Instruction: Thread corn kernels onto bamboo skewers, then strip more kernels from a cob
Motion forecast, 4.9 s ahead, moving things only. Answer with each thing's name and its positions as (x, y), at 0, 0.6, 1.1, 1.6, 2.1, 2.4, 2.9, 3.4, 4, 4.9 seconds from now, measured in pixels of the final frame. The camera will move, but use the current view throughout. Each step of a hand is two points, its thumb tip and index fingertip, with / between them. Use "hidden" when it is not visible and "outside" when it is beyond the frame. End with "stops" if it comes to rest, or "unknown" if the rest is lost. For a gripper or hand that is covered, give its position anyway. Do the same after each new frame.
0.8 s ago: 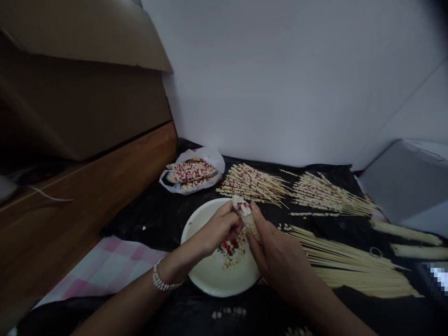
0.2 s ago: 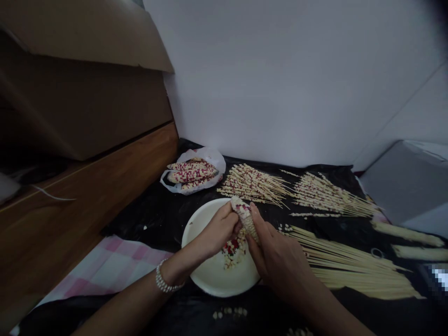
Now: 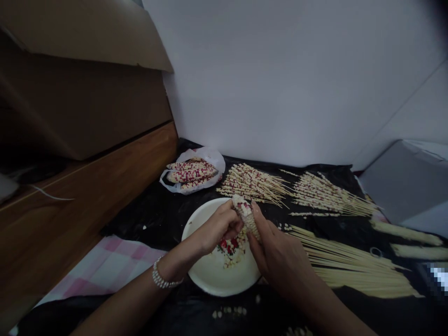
left hand: (242, 218)/(240, 219) (239, 214)/(238, 217) (240, 218)/(239, 218) (246, 215)/(241, 217) (245, 217)/(243, 216) (245, 220)/(243, 215) (253, 211)/(247, 216) (243, 223)/(242, 216) (244, 226)/(245, 215) (244, 214)/(241, 217)

